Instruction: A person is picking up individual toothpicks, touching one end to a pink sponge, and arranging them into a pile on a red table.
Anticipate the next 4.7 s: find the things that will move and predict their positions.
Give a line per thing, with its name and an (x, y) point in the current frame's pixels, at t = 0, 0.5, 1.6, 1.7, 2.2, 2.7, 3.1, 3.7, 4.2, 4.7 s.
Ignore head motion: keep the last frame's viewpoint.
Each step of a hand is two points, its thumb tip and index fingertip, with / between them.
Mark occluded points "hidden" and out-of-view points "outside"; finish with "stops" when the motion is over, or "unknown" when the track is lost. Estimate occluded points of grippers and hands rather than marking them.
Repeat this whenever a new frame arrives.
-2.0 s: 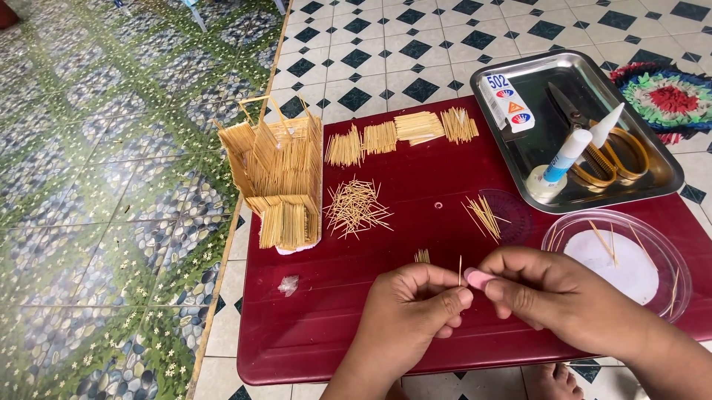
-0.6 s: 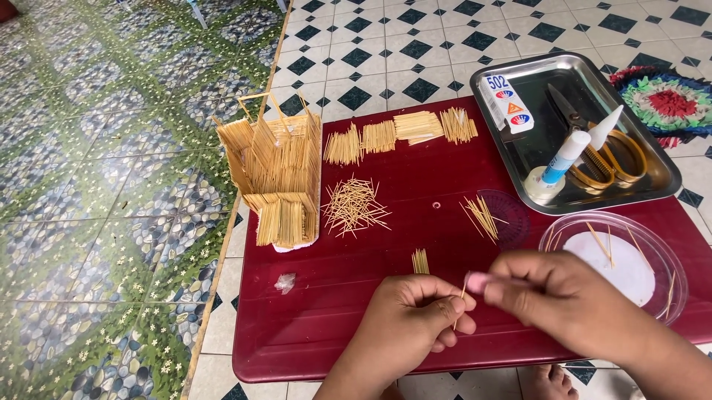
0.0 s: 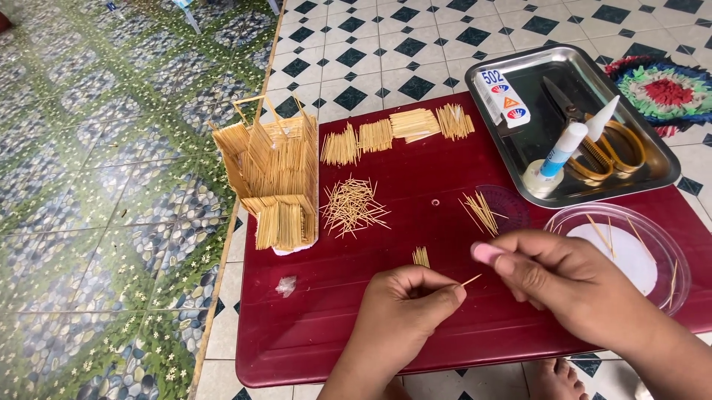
pink sponge nail file: (486, 253) (476, 283) (478, 261) (511, 249) (508, 285) (505, 286) (507, 285) (518, 283) (520, 289) (531, 272)
left hand: (464, 291)/(464, 292) (476, 301)/(478, 303) (469, 297)/(480, 302) (469, 296)/(478, 300) (475, 293)/(480, 294) (472, 291)/(476, 299) (473, 291)/(474, 299) (460, 287)/(464, 292) (457, 285)/(459, 292) (346, 237)/(346, 224)
right hand: (497, 261)/(472, 265) (482, 286)/(468, 310) (484, 270)/(479, 291) (507, 266)/(497, 266) (470, 332)/(460, 255) (470, 330)/(465, 261) (472, 333)/(469, 262) (482, 320)/(483, 269) (483, 301)/(476, 269) (498, 278)/(491, 260)

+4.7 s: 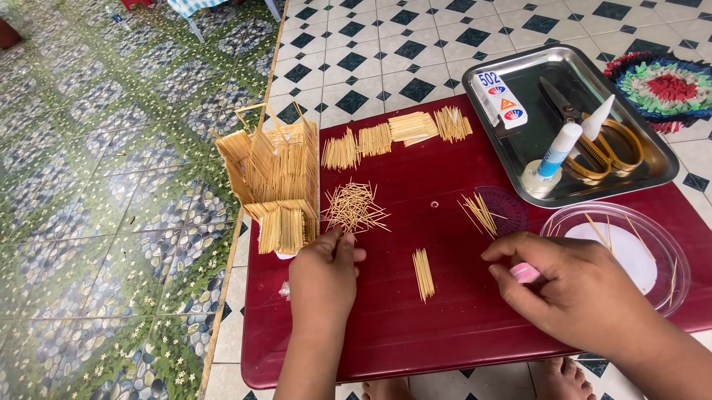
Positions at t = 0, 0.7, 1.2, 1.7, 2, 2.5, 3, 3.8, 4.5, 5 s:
pink sponge nail file: (525, 272) (642, 221) (625, 223) (610, 228) (602, 222) (506, 274) (497, 267) (486, 262) (498, 244) (477, 290)
left hand: (344, 241)/(344, 228) (424, 269)/(434, 259) (425, 268)/(432, 259) (436, 276)/(449, 275) (443, 275)/(452, 271) (458, 279)/(459, 285) (448, 275)/(455, 278) (462, 293)/(471, 297) (464, 294)/(466, 301) (447, 289)/(452, 289)
right hand: (492, 278)/(486, 261) (617, 234)/(655, 255) (606, 237)/(641, 257) (593, 239)/(622, 261) (573, 234)/(617, 260) (470, 298)/(468, 288) (492, 270)/(495, 298) (484, 277)/(479, 291) (495, 254)/(489, 265) (477, 305)/(456, 303)

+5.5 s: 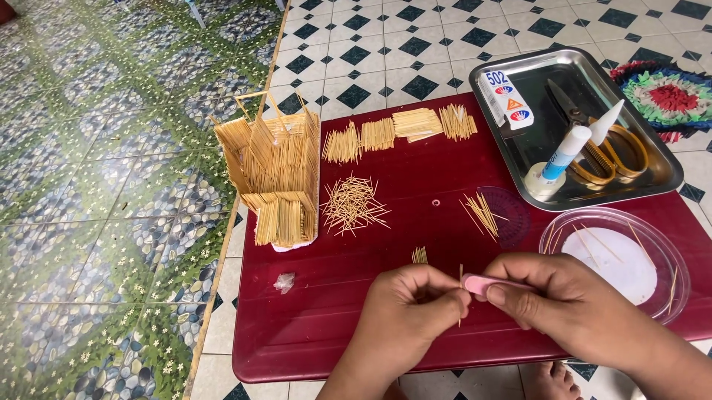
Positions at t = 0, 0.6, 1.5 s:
pink sponge nail file: (485, 286) (495, 254) (508, 271)
right hand: (483, 291)/(474, 311) (489, 261)/(491, 288) (490, 306)/(478, 257)

